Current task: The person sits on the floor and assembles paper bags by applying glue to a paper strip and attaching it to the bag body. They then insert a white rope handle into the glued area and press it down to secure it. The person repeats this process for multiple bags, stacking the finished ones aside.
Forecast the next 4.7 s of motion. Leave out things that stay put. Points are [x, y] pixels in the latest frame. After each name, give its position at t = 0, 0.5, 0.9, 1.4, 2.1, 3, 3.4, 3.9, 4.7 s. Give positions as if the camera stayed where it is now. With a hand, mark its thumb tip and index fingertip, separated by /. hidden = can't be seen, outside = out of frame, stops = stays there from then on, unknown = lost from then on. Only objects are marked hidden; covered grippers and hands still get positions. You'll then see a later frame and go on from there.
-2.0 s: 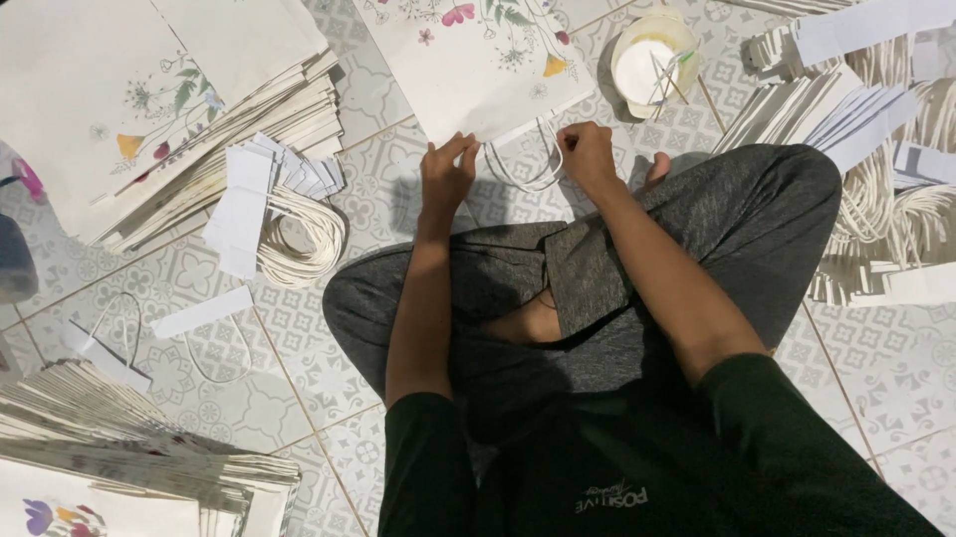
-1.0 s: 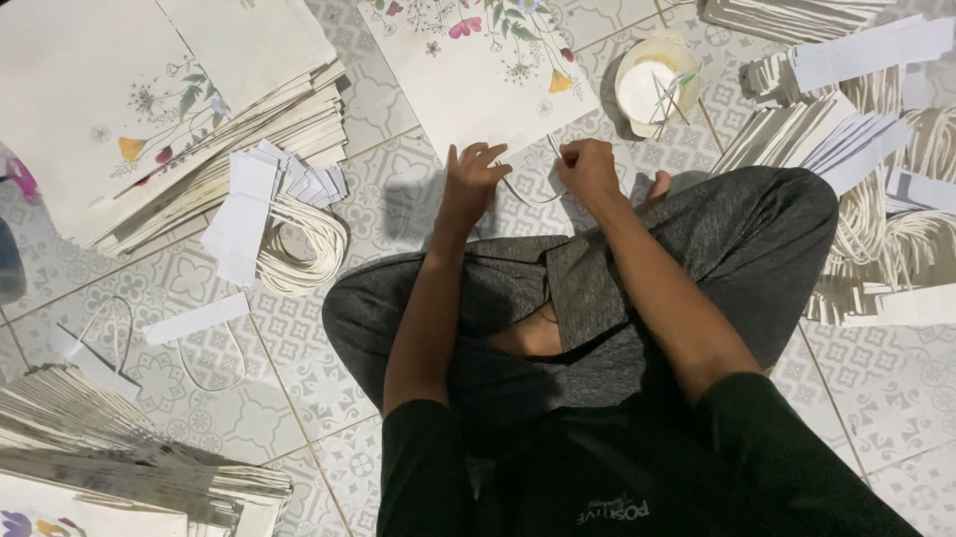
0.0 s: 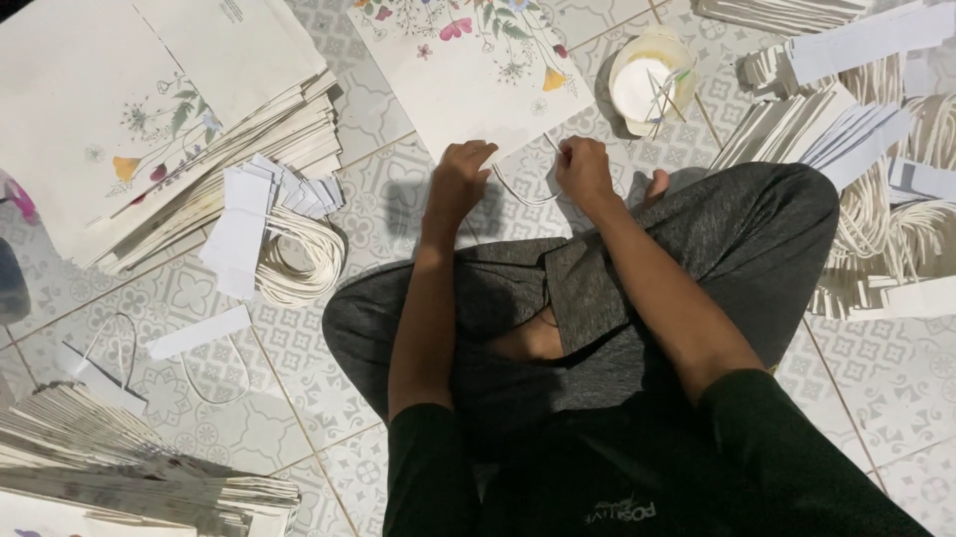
left hand: [498, 167]/[493, 149] [499, 170]/[498, 168] [501, 167]/[505, 143] [488, 165]/[489, 154] [478, 170]/[481, 155] [479, 177]/[479, 155] [486, 175]/[479, 158] [492, 176]/[483, 160] [501, 197]/[498, 181]
right hand: [563, 157]/[562, 151] [563, 157]/[562, 153] [565, 151]/[559, 140] [566, 149]/[556, 136] [501, 163]/[487, 140] [531, 119]/[538, 91] [493, 155]/[490, 134] [544, 105]/[570, 65] [551, 102]/[572, 83]

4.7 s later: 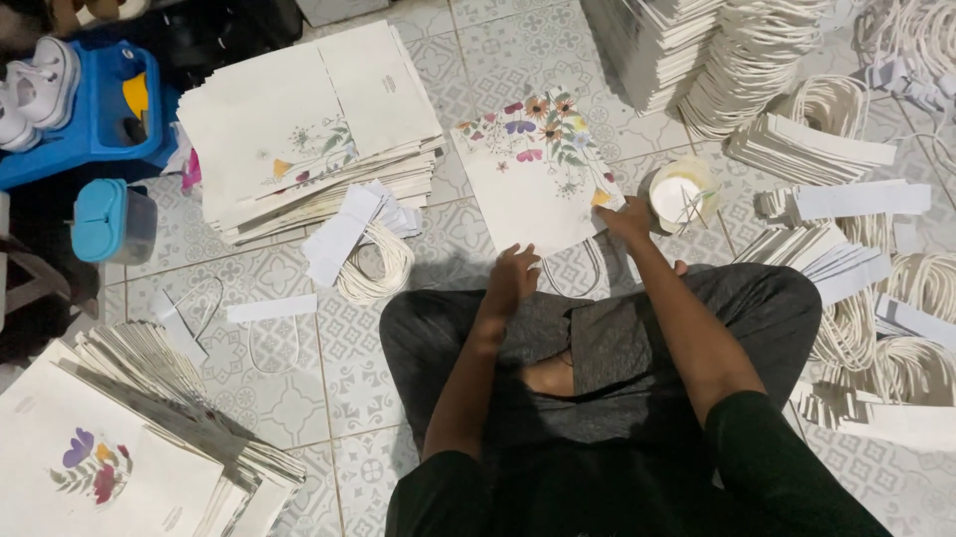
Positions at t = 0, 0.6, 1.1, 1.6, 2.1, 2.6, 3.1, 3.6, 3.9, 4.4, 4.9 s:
white floral paper bag with rope handles: [538, 173] [544, 125] [518, 201] [549, 209] [526, 171] [517, 168] [516, 169] [523, 161] [528, 166] [529, 167] [539, 189]
left hand: [540, 271]/[541, 259] [490, 226]/[489, 208] [485, 268]/[455, 264] [518, 269]/[490, 264] [488, 226]/[483, 234] [484, 223]/[470, 225] [486, 223]/[473, 226] [534, 222]/[486, 208] [564, 229]/[518, 225] [537, 232]/[511, 218] [501, 258]/[500, 250]
right hand: [599, 208]/[620, 199] [616, 206]/[609, 203] [611, 224]/[604, 220] [640, 225]/[652, 193] [605, 201]/[637, 183] [595, 219]/[606, 210] [586, 226]/[591, 213] [582, 231]/[587, 223] [585, 234]/[590, 225] [569, 232]/[566, 222] [685, 213]/[670, 195]

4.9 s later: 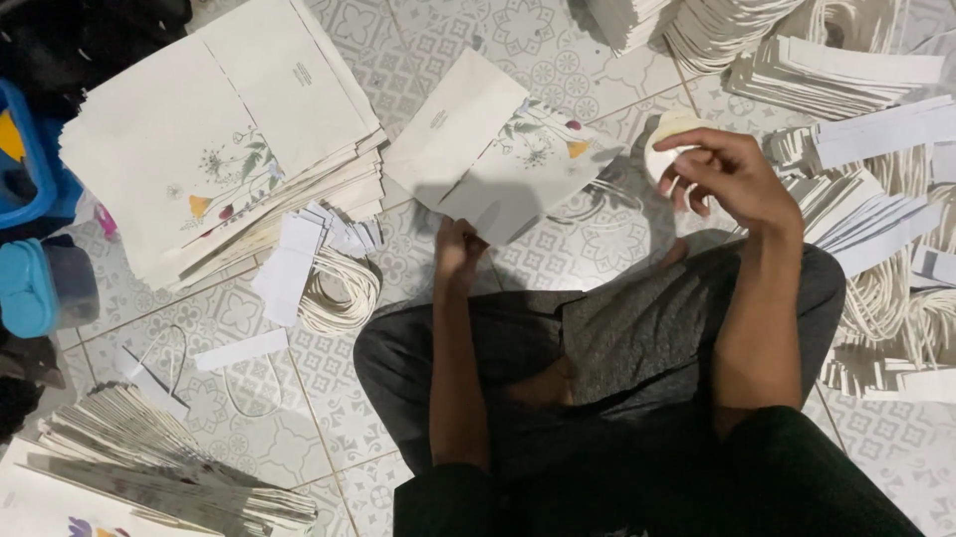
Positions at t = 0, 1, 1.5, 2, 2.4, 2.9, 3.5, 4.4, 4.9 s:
white floral paper bag with rope handles: [500, 152] [464, 64] stops
left hand: [472, 234]/[470, 226] [447, 190]/[423, 186] [476, 194]/[459, 181] [454, 194]/[427, 185] [389, 184]/[400, 175] [391, 219]/[403, 223] [411, 206]/[419, 196] [381, 214]/[405, 201] [410, 189]/[414, 185]
right hand: [678, 167]/[659, 146] [577, 150]/[597, 129] [552, 178]/[558, 148] [538, 193]/[537, 171] [524, 194]/[528, 172] [424, 150]/[432, 128] [365, 136]/[392, 116] [371, 158]/[383, 136] [447, 165]/[449, 132]

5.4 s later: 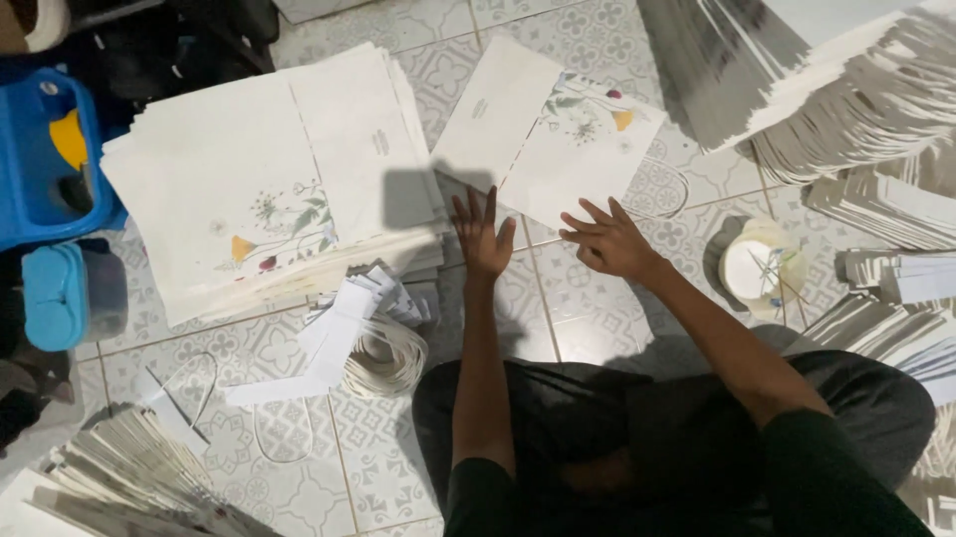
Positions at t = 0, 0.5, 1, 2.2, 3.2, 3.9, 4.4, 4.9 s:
white floral paper bag with rope handles: [547, 137] [528, 136] [524, 119] [501, 136] [501, 136] [531, 114] [542, 120] [542, 120]
white floral paper bag without handles: [272, 179] [272, 179] [272, 179] [272, 179] [272, 179] [272, 179] [272, 179] [252, 202]
left hand: [516, 217]/[495, 187] [523, 225]/[507, 203] [532, 220]/[506, 195] [702, 87]/[679, 86] [680, 115]/[662, 112] [510, 199]/[489, 185] [504, 233]/[494, 210] [339, 277]/[324, 268]
right hand: [585, 242]/[561, 236] [615, 210]/[601, 194] [617, 177]/[606, 161] [717, 164]/[698, 173] [682, 166]/[673, 167] [601, 202]/[599, 178] [560, 208]/[571, 203] [406, 210]/[432, 187]

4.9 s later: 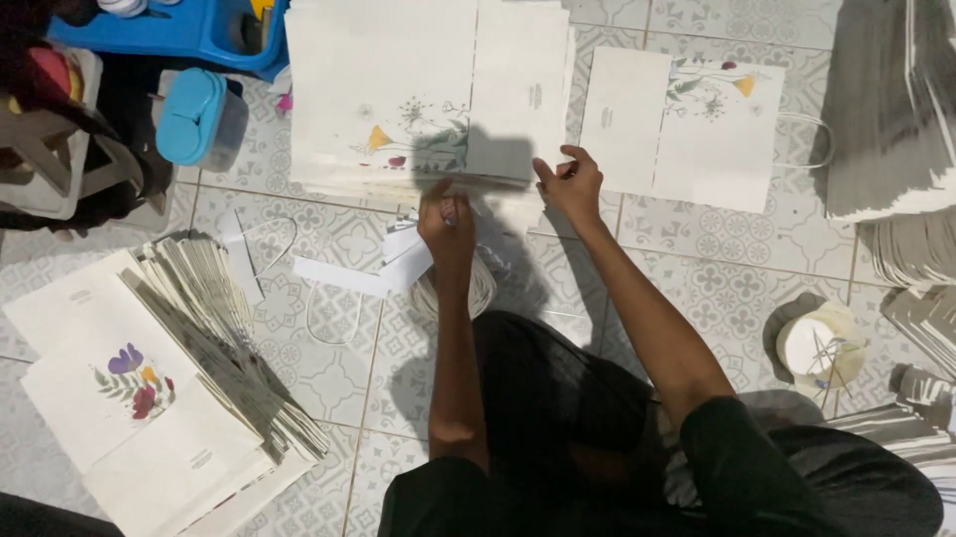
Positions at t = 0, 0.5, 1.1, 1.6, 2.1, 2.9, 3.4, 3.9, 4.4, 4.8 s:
white floral paper bag with rope handles: [680, 128] [680, 128] [680, 128] [680, 128] [680, 128] [680, 128] [680, 128] [680, 128] [734, 91] [733, 86]
white floral paper bag without handles: [430, 92] [541, 107] [808, 272] [670, 289] [669, 261] [673, 270] [674, 256] [670, 255] [675, 265] [681, 280]
left hand: [460, 195]/[453, 182] [443, 208]/[419, 195] [655, 288]/[642, 278] [631, 328]/[584, 272] [615, 284]/[582, 248] [623, 310]/[599, 269] [627, 289]/[603, 250] [621, 290]/[596, 254] [618, 184]/[619, 160] [635, 168]/[617, 141]
right hand: [532, 163]/[562, 152] [651, 143]/[658, 126] outside [714, 345]/[742, 315] [722, 318]/[744, 292] [726, 337]/[745, 307] [730, 319]/[753, 288] [732, 321]/[751, 297] [741, 332]/[768, 305] [746, 199]/[774, 180]

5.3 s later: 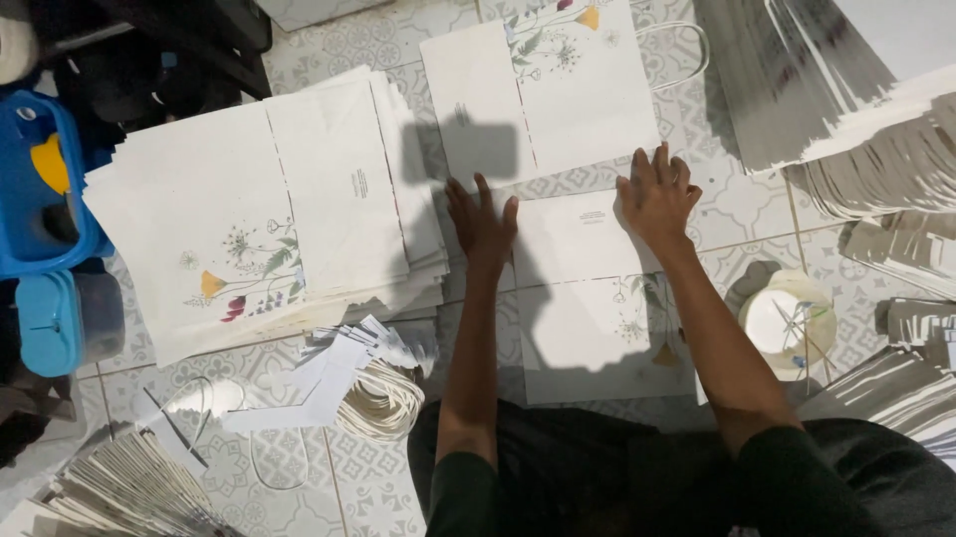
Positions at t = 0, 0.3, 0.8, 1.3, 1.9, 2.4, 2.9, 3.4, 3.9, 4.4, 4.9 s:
white floral paper bag with rope handles: [541, 92] [545, 97] [518, 137] stops
white floral paper bag without handles: [602, 295] [602, 295] [585, 270] [567, 254] [566, 273] stops
white rope handle with paper strip: [344, 382] [344, 382] [344, 382] [344, 382] [344, 382] [352, 383] [350, 383] [343, 387] [435, 343] [494, 306] [476, 309]
left hand: [517, 198]/[478, 175] [517, 207]/[471, 180] [542, 310]/[506, 278] [546, 358]/[514, 320] [375, 424]/[366, 419] [369, 411]/[364, 412] [362, 414]/[362, 410] [354, 419]/[350, 417] [425, 368]/[415, 364] [473, 323]/[474, 332] [449, 321]/[452, 326]
right hand: [620, 179]/[637, 150] [618, 190]/[644, 154] [611, 305]/[622, 295] [594, 332]/[588, 301] [440, 362]/[452, 365] [391, 378]/[390, 363] [386, 372]/[386, 361] [376, 375]/[377, 367] [482, 338]/[484, 328] [537, 327]/[537, 310] [532, 354]/[536, 337]

